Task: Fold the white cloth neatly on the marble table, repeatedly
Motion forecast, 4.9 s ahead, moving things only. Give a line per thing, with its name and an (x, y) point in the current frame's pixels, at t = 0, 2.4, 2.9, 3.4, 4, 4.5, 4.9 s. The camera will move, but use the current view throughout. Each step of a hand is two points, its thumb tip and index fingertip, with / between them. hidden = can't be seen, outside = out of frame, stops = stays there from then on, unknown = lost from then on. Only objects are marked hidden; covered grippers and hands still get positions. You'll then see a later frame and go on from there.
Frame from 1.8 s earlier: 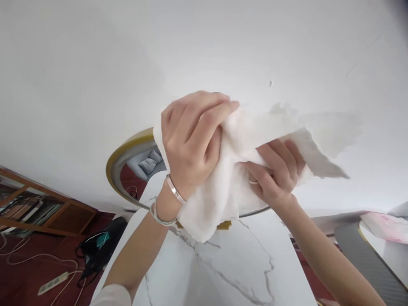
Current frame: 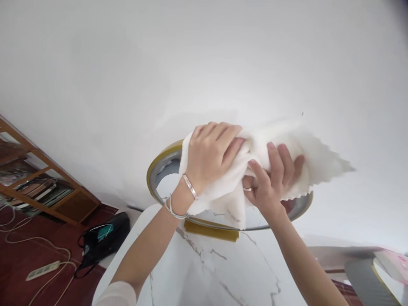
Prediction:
white cloth: (245, 166) (179, 214) (214, 232) (194, 200) (192, 188) (185, 232) (181, 256)
left hand: (240, 139)/(240, 135) (165, 209)/(160, 205) (202, 230)/(202, 233) (171, 195)/(172, 193) (167, 182)/(169, 179) (165, 230)/(168, 228) (161, 260)/(164, 257)

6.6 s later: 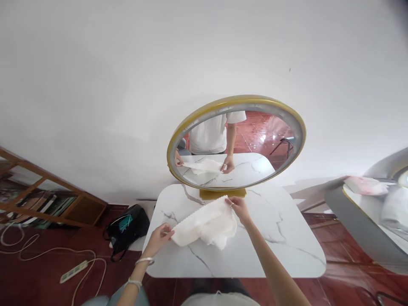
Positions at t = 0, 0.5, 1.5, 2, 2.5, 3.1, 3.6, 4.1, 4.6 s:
white cloth: (206, 224) (209, 212) (188, 238) (185, 231) (186, 219) (180, 219) (189, 218) (177, 223) (175, 248)
left hand: (176, 231)/(171, 233) (166, 205)/(163, 206) (171, 211)/(171, 202) (179, 205)/(178, 197) (185, 193)/(190, 189) (177, 194)/(177, 186) (194, 199)/(192, 189) (174, 204)/(171, 194) (170, 254)/(172, 237)
right hand: (226, 198)/(226, 203) (239, 186)/(241, 185) (207, 207)/(209, 201) (197, 209)/(199, 198) (194, 192)/(197, 190) (180, 195)/(183, 188) (201, 198)/(200, 190) (176, 206)/(178, 194) (182, 234)/(175, 223)

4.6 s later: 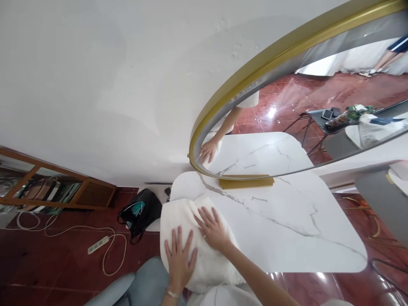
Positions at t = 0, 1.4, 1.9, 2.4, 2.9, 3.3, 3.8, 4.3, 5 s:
white cloth: (198, 242) (214, 236) (271, 229) (275, 226) (243, 222) (228, 226) (264, 223) (287, 213) (294, 207)
left hand: (193, 247)/(193, 231) (236, 265)/(231, 242) (306, 269)/(292, 235) (276, 228)/(274, 213) (242, 223)/(236, 210) (235, 239)/(230, 221) (272, 242)/(267, 220) (273, 192)/(274, 180) (281, 180)/(274, 170)
right hand: (202, 226)/(195, 215) (221, 235)/(215, 220) (280, 213)/(285, 199) (291, 203)/(285, 194) (236, 197)/(235, 185) (224, 197)/(218, 189) (263, 197)/(269, 184) (279, 184)/(275, 175) (284, 182)/(282, 171)

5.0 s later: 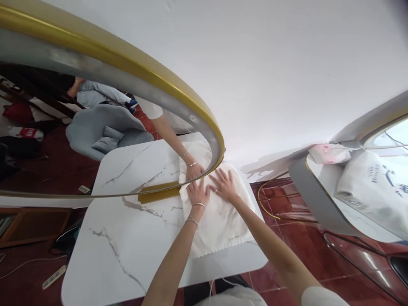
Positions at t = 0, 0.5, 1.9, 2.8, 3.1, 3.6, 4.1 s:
white cloth: (217, 211) (229, 212) (222, 239) (197, 240) (172, 243) (128, 261) (165, 251)
left hand: (208, 184)/(203, 175) (225, 190)/(223, 177) (221, 266)/(220, 245) (191, 230)/(190, 215) (168, 232)/(167, 218) (127, 247)/(128, 233) (167, 246)/(167, 229)
right hand: (211, 186)/(210, 175) (231, 190)/(230, 178) (224, 256)/(221, 238) (205, 206)/(202, 200) (171, 208)/(171, 197) (130, 228)/(130, 215) (179, 225)/(185, 213)

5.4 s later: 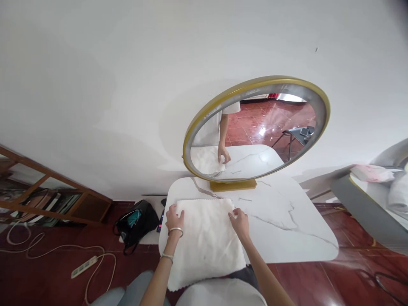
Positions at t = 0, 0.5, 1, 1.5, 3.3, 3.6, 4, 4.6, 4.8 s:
white cloth: (205, 241) (204, 240) (204, 241) (210, 217) (261, 113) (258, 109) (265, 110) (257, 174) (251, 184)
left hand: (181, 211)/(176, 207) (182, 204)/(182, 207) (183, 209)/(178, 212) (174, 188)/(175, 187) (347, 98)/(330, 92) (304, 78)/(295, 82) (277, 96)/(277, 90) (267, 169)/(270, 168) (252, 181)/(255, 182)
right hand: (231, 212)/(233, 213) (230, 209)/(231, 210) (229, 208)/(231, 209) (237, 184)/(239, 182) unknown

